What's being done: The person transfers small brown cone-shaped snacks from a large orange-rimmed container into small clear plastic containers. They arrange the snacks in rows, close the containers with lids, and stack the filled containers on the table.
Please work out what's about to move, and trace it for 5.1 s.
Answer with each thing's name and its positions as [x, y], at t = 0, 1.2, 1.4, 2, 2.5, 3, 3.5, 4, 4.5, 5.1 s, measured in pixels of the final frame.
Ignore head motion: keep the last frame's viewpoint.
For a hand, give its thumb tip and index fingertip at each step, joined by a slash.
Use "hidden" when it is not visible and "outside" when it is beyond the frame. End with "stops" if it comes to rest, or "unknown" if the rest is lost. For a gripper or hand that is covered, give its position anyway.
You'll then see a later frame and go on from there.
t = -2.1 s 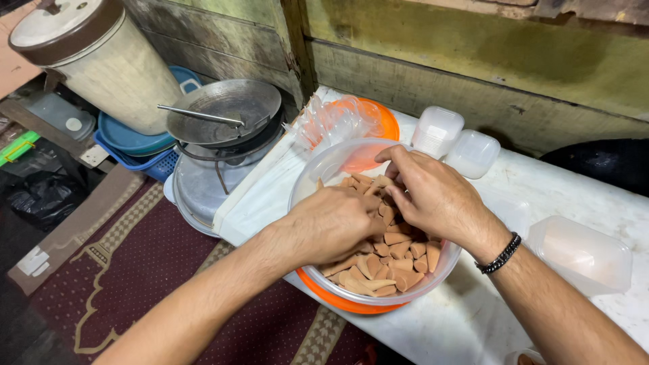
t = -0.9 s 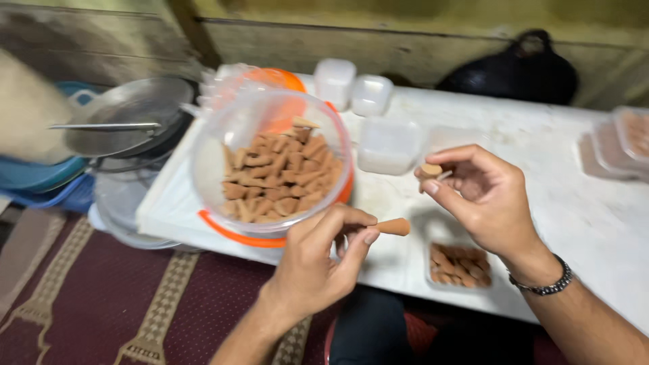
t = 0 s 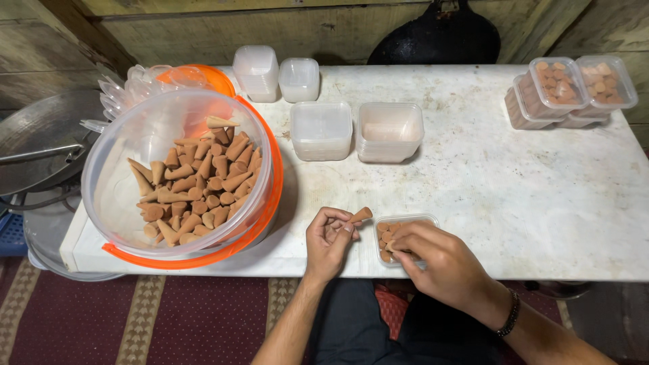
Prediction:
brown cone-shaped snack: [360, 215] [366, 221] [372, 225] [405, 245] hidden hidden hidden hidden hidden hidden
left hand: [350, 224]/[349, 221] [355, 228]/[354, 226] [360, 231]/[358, 227] [385, 243]/[386, 215] [386, 245]/[391, 219] [385, 246]/[390, 220] [385, 246]/[390, 220] [386, 245]/[389, 220] [389, 249]/[390, 219] [391, 256]/[391, 221]
right hand: [396, 251]/[392, 248] [394, 255]/[386, 254] [397, 254]/[392, 250] [413, 255]/[407, 245] [402, 266]/[395, 259] [399, 268]/[394, 261] [399, 266]/[395, 260] [407, 264]/[394, 259] [423, 258]/[399, 255] [432, 264]/[398, 259]

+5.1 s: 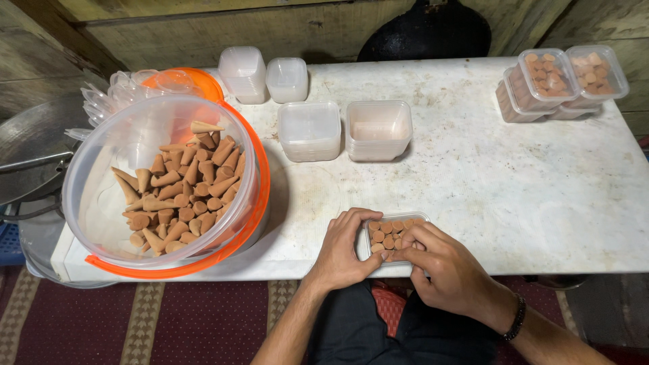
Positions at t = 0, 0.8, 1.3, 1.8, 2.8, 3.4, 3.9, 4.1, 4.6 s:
clear rectangular plastic lid: [309, 123] [309, 123] [309, 123] [309, 123] [309, 123] [309, 125] [333, 164] [347, 181] [335, 201]
left hand: [383, 255]/[382, 219] [372, 248]/[382, 218] [378, 238]/[372, 203] [324, 175]/[288, 148] [314, 149]/[275, 133] [312, 147]/[276, 133] [327, 160]/[270, 144] [333, 173]/[316, 157] [317, 191]/[303, 169]
right hand: [423, 262]/[389, 258] [426, 264]/[395, 256] [417, 254]/[398, 247] [359, 190]/[360, 186] [330, 140]/[334, 144] [330, 138]/[334, 142] [352, 174]/[359, 175] [373, 188]/[370, 187] [355, 190]/[352, 180]

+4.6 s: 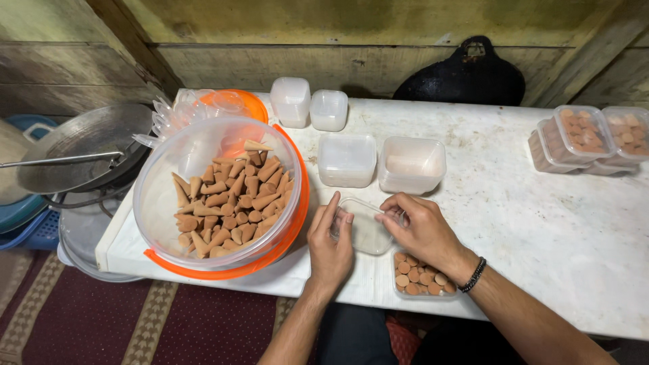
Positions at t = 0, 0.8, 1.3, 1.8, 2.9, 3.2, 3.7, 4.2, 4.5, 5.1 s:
clear rectangular plastic lid: [363, 226] [375, 225] [387, 222] [402, 220] [406, 219] [409, 214] [410, 209] [416, 205] [418, 207] [418, 213]
left hand: [349, 215]/[338, 193] [354, 213]/[355, 198] [368, 214]/[368, 205] [382, 211]/[382, 202] [384, 208]/[383, 199] [387, 207]/[385, 200] [386, 202]/[383, 195] [391, 204]/[389, 198] [393, 205]/[391, 199] [396, 208]/[392, 203]
right hand: [385, 218]/[383, 208] [395, 215]/[391, 195] [432, 222]/[426, 202] [435, 212]/[431, 189] [453, 192]/[429, 207] [446, 211]/[445, 190] [465, 192]/[441, 196] [428, 239]/[418, 221] [422, 234]/[416, 222] [464, 214]/[472, 228]

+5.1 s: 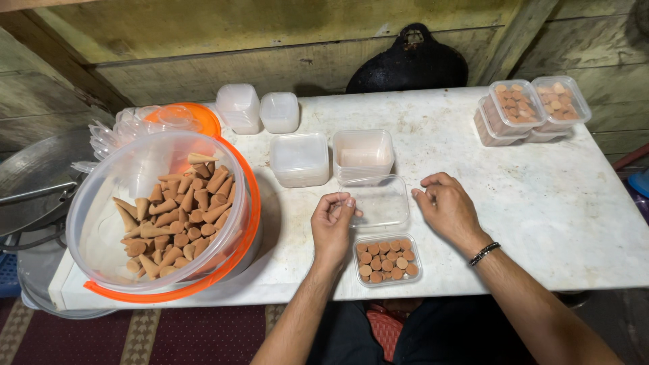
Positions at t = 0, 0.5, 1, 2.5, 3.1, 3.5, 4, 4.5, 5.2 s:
clear rectangular plastic lid: [375, 202] [383, 206] [382, 207] [388, 257] stops
left hand: [351, 200]/[348, 195] [360, 203]/[359, 198] [358, 206]/[357, 200] [347, 240]/[350, 228] [350, 250]/[355, 235] [356, 254]/[357, 232] [364, 262]/[360, 234] [372, 270]/[361, 231] [385, 274]/[364, 242]
right hand: [417, 196]/[426, 208] [390, 221]/[383, 205] [391, 208]/[389, 202] [406, 286]/[389, 250] [403, 289]/[386, 252] [400, 292]/[380, 248] [386, 284]/[381, 233] [392, 273]/[389, 229] [406, 267]/[410, 249]

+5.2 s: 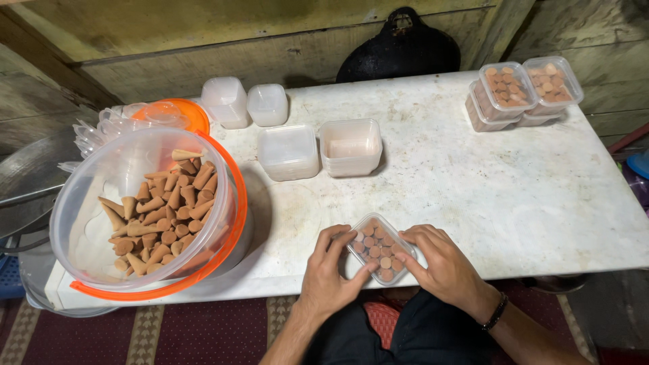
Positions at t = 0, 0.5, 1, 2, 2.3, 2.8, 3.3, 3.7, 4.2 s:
small clear plastic container of cone snacks: [381, 249] [379, 247] [381, 248] [382, 249] [382, 249] [383, 249] [382, 247] [390, 248] [475, 201]
clear rectangular plastic lid: [381, 247] [379, 245] [380, 246] [381, 247] [382, 247] [383, 247] [382, 245] [390, 246] [476, 199]
left hand: [376, 264]/[355, 233] [367, 260]/[349, 222] [368, 262]/[348, 220] [380, 281]/[350, 219] [365, 258]/[349, 216] [360, 239]/[364, 215] [364, 246]/[353, 225] [379, 271]/[362, 230] [470, 218]/[452, 188]
right hand: [398, 256]/[402, 238] [400, 245]/[382, 211] [406, 269]/[402, 239] [399, 274]/[400, 227] [404, 253]/[399, 224] [400, 231]/[387, 211] [398, 237]/[394, 220] [416, 265]/[408, 234] [495, 232]/[499, 208]

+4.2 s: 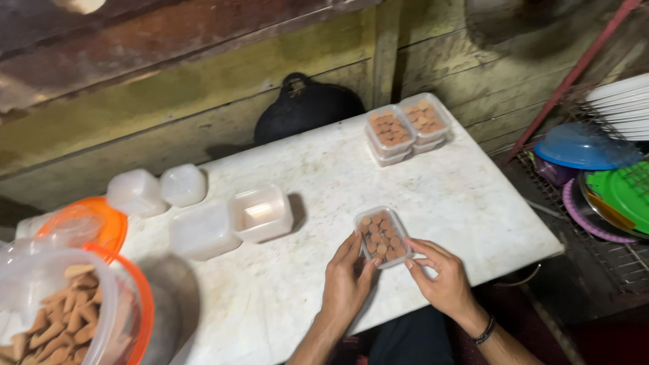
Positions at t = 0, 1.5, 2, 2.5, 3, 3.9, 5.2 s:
small clear plastic container of cone snacks: [382, 238] [449, 168] [450, 168] [450, 168] [449, 167] [449, 166] [429, 178]
clear rectangular plastic lid: [382, 236] [450, 166] [450, 166] [450, 166] [450, 164] [449, 164] [431, 174]
left hand: [378, 258]/[360, 230] [449, 182]/[430, 162] [449, 182]/[430, 162] [449, 182]/[429, 162] [449, 180]/[429, 160] [450, 180]/[432, 158] [254, 243]/[221, 224]
right hand: [407, 262]/[404, 239] [469, 186]/[471, 168] [470, 186]/[471, 168] [471, 186]/[472, 168] [474, 186]/[474, 166] [472, 183]/[473, 165] [288, 234]/[284, 213]

